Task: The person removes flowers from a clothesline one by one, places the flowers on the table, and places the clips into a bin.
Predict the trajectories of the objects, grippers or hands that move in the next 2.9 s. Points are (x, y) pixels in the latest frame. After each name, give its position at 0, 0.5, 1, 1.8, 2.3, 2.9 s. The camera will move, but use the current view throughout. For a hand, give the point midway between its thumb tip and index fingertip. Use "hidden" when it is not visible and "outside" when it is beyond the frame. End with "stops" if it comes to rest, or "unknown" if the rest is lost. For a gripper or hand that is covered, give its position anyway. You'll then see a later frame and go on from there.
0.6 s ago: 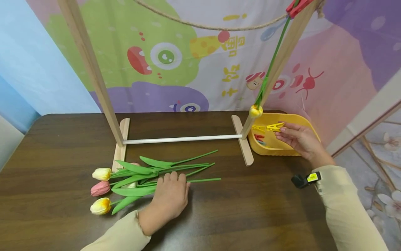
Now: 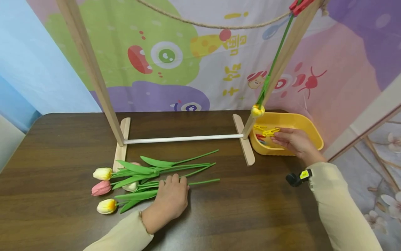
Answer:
yellow clothespin: (271, 132) (266, 136) (266, 139) (265, 143) stops
left hand: (184, 184) (182, 186) (182, 185) (183, 183) (193, 171) unknown
right hand: (268, 132) (265, 134) (259, 138) (263, 134) (288, 105) unknown

